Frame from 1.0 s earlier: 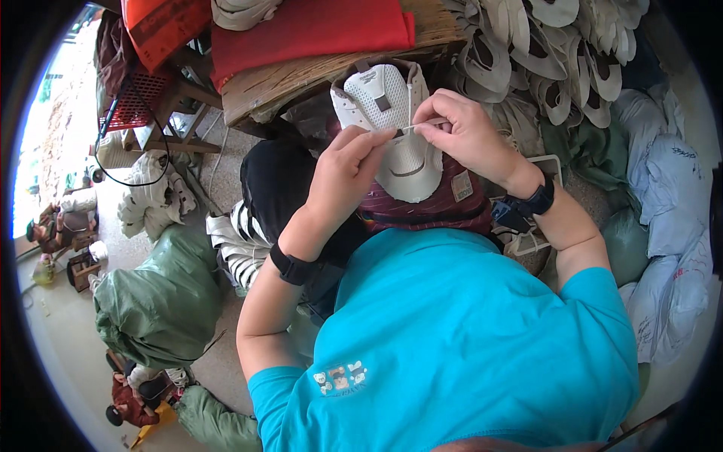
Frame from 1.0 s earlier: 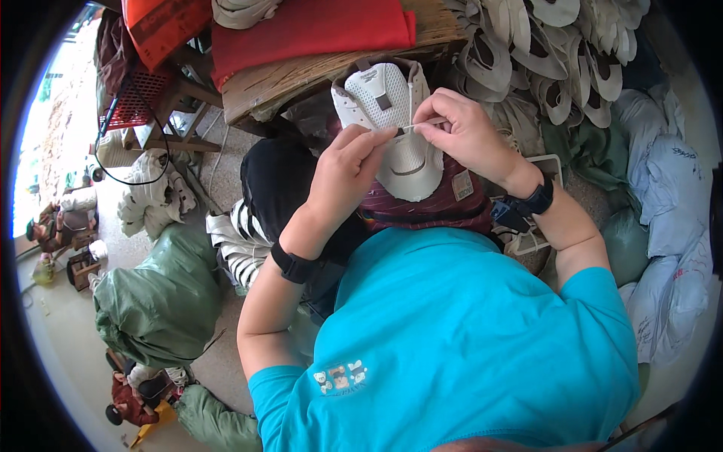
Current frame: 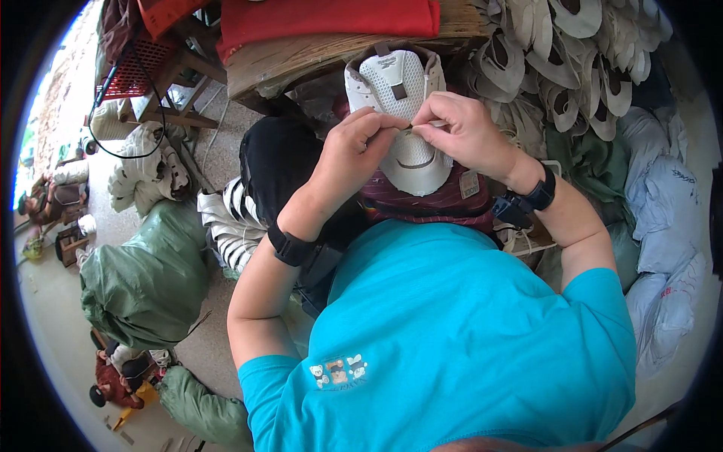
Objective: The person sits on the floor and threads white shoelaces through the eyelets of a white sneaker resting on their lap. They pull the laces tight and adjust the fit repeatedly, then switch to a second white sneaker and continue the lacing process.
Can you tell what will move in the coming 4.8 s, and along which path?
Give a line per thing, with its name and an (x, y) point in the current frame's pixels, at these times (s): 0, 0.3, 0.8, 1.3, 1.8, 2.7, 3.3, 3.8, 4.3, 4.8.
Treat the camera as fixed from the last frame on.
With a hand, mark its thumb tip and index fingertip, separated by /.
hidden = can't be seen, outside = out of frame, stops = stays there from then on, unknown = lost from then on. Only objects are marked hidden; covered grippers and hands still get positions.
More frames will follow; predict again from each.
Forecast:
white shoelace: (412, 127) (414, 123) (411, 123) (377, 137) (391, 130) (399, 126) (400, 127) (402, 125) (407, 123) (410, 120)
left hand: (392, 136)/(402, 125) (399, 139)/(397, 123) (387, 129)/(386, 120) (149, 243)/(148, 238) (279, 126)/(285, 109) (385, 133)/(371, 139) (382, 142)/(383, 116) (384, 140)/(387, 124) (396, 106)/(388, 109) (396, 89)/(389, 87)
right hand: (420, 130)/(421, 124) (425, 120)/(427, 114) (420, 126)/(419, 119) (466, 135)/(469, 129) (522, 120)/(512, 113) (452, 113)/(448, 118) (433, 129)/(431, 122) (438, 117)/(423, 95) (439, 121)/(425, 98) (425, 106)/(436, 96)

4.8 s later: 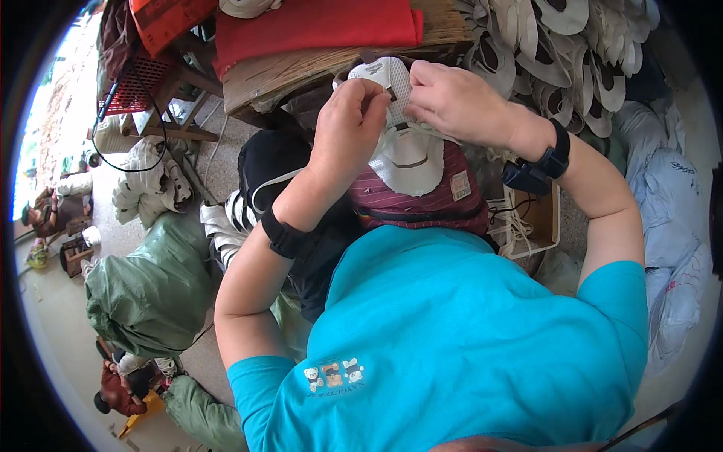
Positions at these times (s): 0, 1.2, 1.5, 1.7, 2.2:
white shoelace: (399, 129) (414, 129) (389, 130) (382, 133) (381, 131)
left hand: (383, 99)/(377, 97) (416, 111)/(412, 101) (386, 96)/(381, 93) (370, 97)/(366, 93) (370, 100)/(367, 98)
right hand: (413, 114)/(423, 103) (433, 126)/(437, 111) (404, 115)/(414, 107) (403, 85)/(392, 90) (403, 113)/(391, 112)

